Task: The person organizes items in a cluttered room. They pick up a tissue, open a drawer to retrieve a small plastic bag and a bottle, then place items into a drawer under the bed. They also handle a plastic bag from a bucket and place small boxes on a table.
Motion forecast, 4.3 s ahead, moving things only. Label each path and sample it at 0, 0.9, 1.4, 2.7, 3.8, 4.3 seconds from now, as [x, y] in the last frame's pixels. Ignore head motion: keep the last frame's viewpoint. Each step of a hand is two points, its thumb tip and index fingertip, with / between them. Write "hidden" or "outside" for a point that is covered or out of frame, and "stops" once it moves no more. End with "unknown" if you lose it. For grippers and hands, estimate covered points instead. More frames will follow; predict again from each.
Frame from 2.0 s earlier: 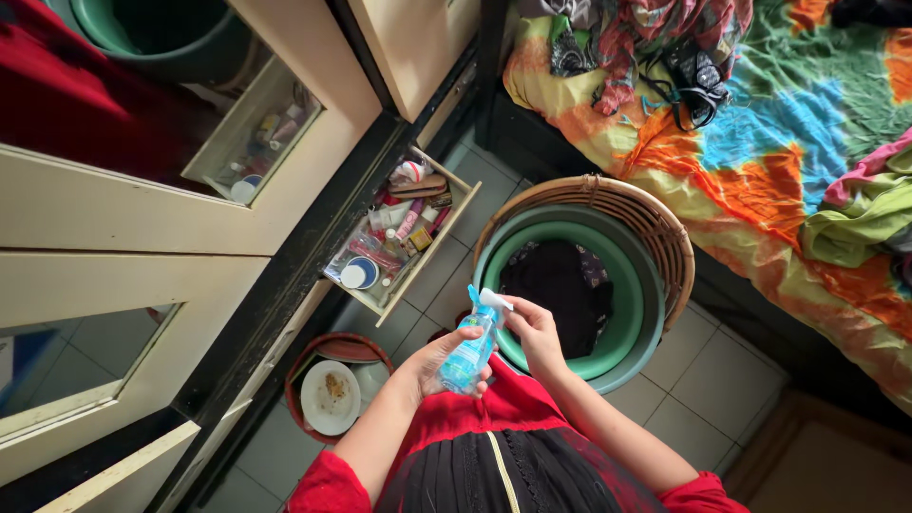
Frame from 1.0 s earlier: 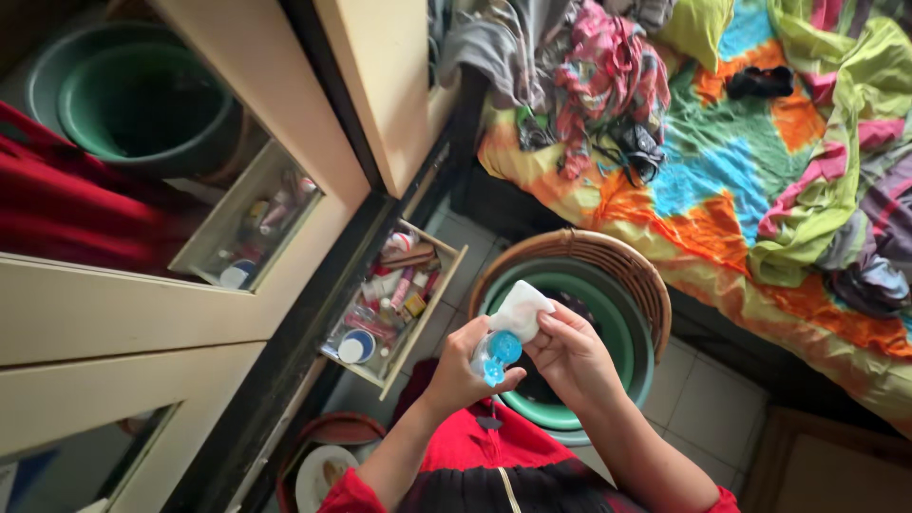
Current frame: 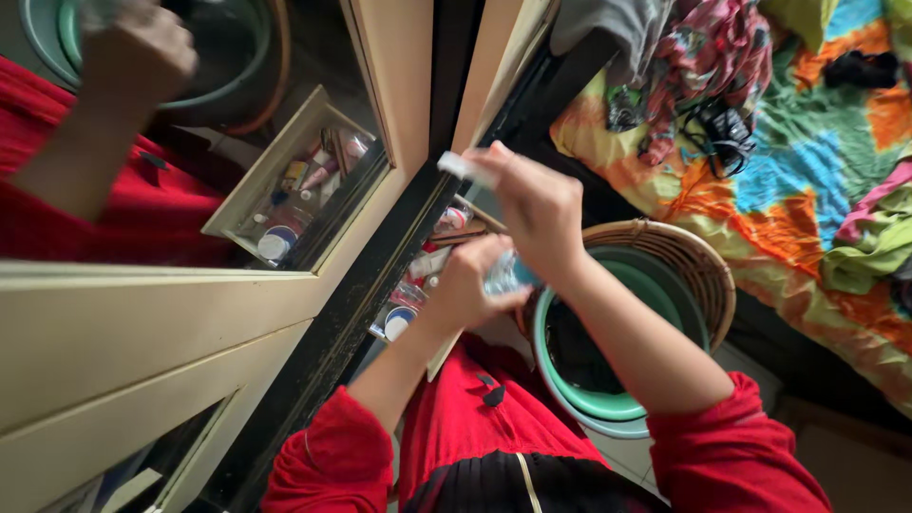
small blue bottle: [509, 274] [466, 272] [478, 276] [487, 254] hidden hidden
white folded tissue: [465, 168] [548, 255] [477, 240] [547, 232] outside outside
left hand: [527, 288]/[519, 245] [473, 264]/[462, 262] [466, 281]/[464, 282] [461, 273]/[478, 279] outside outside
right hand: [507, 179]/[491, 151] [562, 259]/[561, 255] [489, 239]/[489, 239] [562, 234]/[560, 235] outside outside

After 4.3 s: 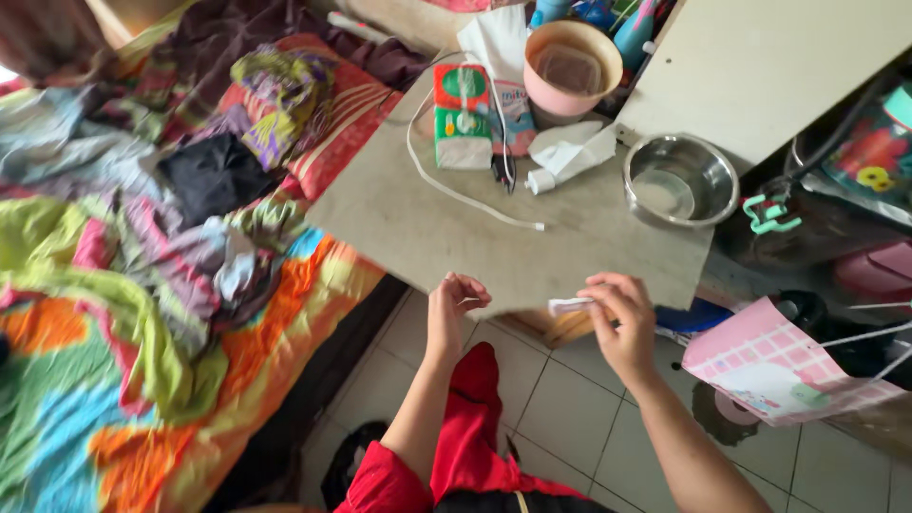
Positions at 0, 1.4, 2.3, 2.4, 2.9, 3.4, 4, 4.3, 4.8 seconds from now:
white folded tissue: [569, 305] [468, 125] hidden hidden hidden hidden hidden hidden hidden
dark wooden drawer: hidden hidden hidden [379, 308] [386, 305] [400, 303] [406, 317] stops
left hand: [446, 277]/[473, 291] [420, 176]/[441, 180] [375, 391]/[391, 379] [379, 379]/[393, 367] [371, 352]/[372, 343] [370, 358]/[373, 352] [382, 357]/[384, 355] [355, 365]/[355, 357] [401, 342]/[390, 337]
right hand: [594, 300]/[586, 294] [475, 109]/[471, 110] [402, 336]/[401, 339] [405, 326]/[402, 329] [388, 317]/[389, 316] [408, 332]/[410, 335] [440, 342]/[434, 341] [418, 322]/[405, 298] [398, 307]/[393, 301]

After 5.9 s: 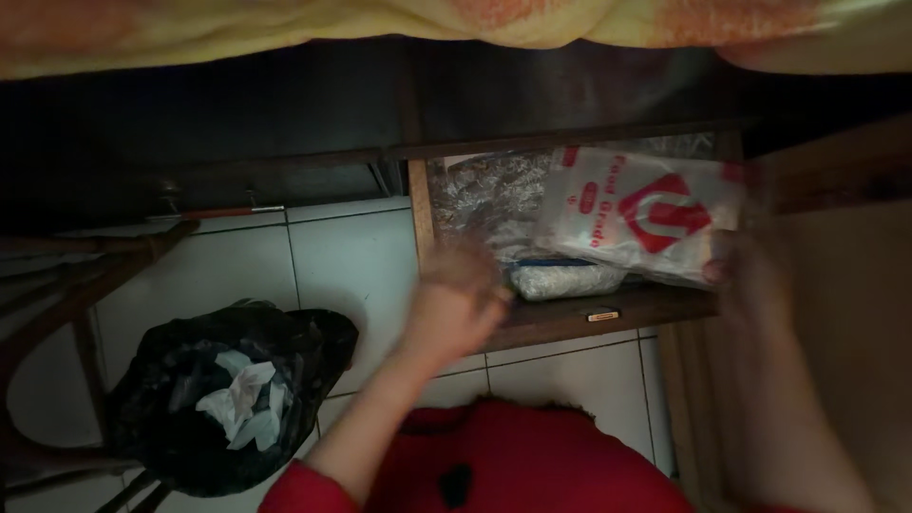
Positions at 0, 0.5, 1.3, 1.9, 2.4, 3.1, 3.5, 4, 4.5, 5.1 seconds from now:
red-labelled food grade plastic bag pack: [644, 217] [559, 195] [537, 234] [531, 270] [520, 266] [520, 266] [529, 264] [531, 227] [530, 218] [551, 224]
left hand: [506, 289]/[495, 268] [503, 283]/[485, 227] [518, 298]/[491, 249] [482, 265]/[471, 258] [472, 258]/[472, 254] [471, 255]/[468, 254] [472, 260]/[470, 258] [469, 256]/[470, 250] [470, 259]/[471, 260] [464, 259]/[469, 261]
right hand: [717, 238]/[718, 207] [632, 219]/[628, 195] [600, 250]/[602, 222] [562, 278]/[570, 265] [467, 169]/[472, 150] [552, 183]/[566, 170] [538, 287]/[507, 219] [550, 194]/[552, 173] [552, 217]/[529, 184] [501, 237]/[484, 208]

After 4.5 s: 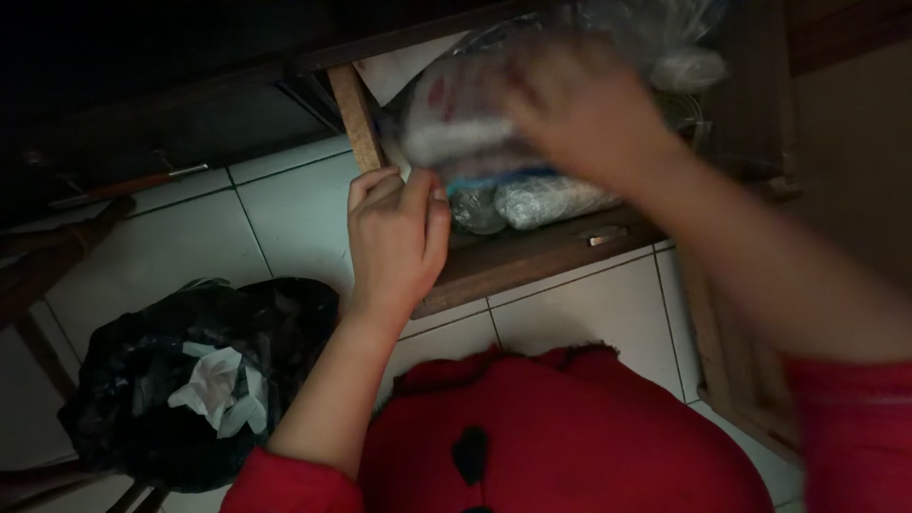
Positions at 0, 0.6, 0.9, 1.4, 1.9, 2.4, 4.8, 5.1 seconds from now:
red-labelled food grade plastic bag pack: [477, 107] [514, 120] [468, 80] [515, 49] [500, 35] [509, 38] [486, 195] [486, 195]
plastic-wrapped white roll: [553, 201] [553, 201] [553, 201] [528, 200] hidden hidden hidden hidden
left hand: [436, 193]/[439, 194] [429, 194]/[437, 195] [467, 212]/[457, 180] [448, 184]/[442, 149] [442, 194]/[441, 148] [442, 193]/[442, 139] [501, 228]/[472, 217] [502, 231]/[472, 223]
right hand: [539, 125]/[503, 84] [480, 162]/[454, 128] [501, 88]/[503, 65] [518, 177]/[507, 166] [571, 192]/[590, 184] [591, 152]/[603, 121] unknown

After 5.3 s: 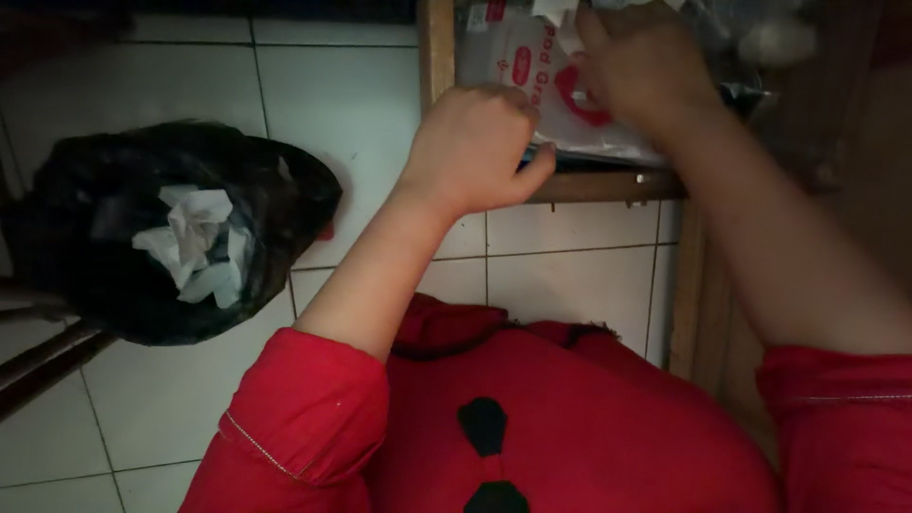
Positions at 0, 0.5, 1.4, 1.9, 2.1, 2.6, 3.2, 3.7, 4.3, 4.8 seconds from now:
dark wooden drawer: [627, 114] [627, 114] [627, 114] [627, 114] [627, 114] [627, 114] [634, 70] [651, 20] outside outside
crumpled white paper sheet: [563, 17] outside outside outside outside outside outside outside hidden hidden
left hand: [548, 152]/[511, 141] [543, 169]/[517, 156] [537, 158]/[519, 144] [531, 150]/[510, 145] [532, 159]/[508, 154] [550, 170]/[488, 162] [542, 163]/[496, 158] outside/[486, 38] unknown
right hand: [576, 73]/[574, 27] outside outside [521, 107]/[503, 45] [599, 96]/[547, 43] [525, 57]/outside [692, 203]/[700, 207] [696, 135]/[693, 148] unknown

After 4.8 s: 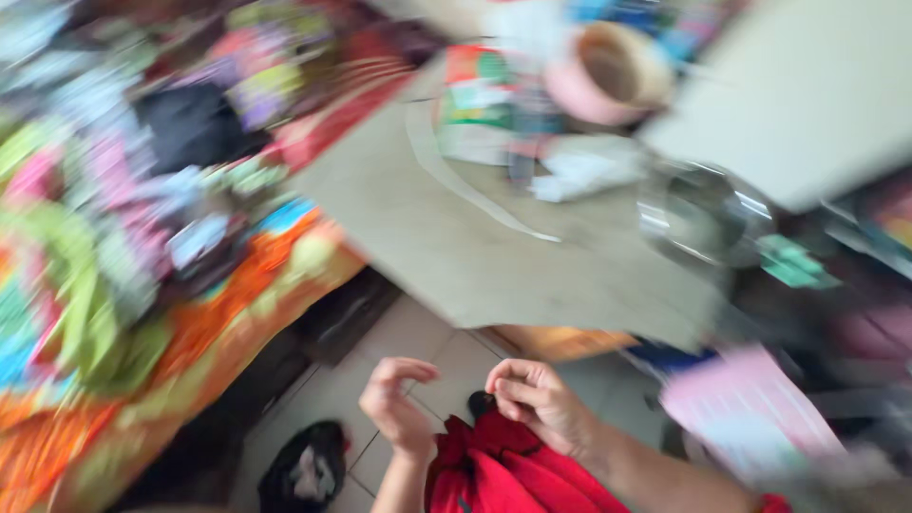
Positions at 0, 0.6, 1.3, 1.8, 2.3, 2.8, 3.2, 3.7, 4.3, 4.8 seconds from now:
pink paper gift bag: [741, 413] [882, 429] outside outside outside [882, 453] [880, 454] [865, 442] [846, 437] [831, 423]
black plastic bag: hidden [843, 395] [843, 395] [843, 395] [843, 395] [774, 441] [745, 459] [798, 443] [836, 442] [853, 450]
left hand: [385, 377]/[423, 371] [760, 392]/[753, 420] [856, 363]/[844, 390] [903, 439]/[878, 466] outside outside outside outside outside outside
right hand: [498, 380]/[495, 391] [887, 476]/[867, 471] [874, 413]/[867, 424] [887, 474]/[878, 477] outside/[844, 497] outside/[744, 452] [794, 460]/[794, 457] [764, 473]/[744, 451] [805, 420]/[773, 417] [835, 483]/[824, 463]

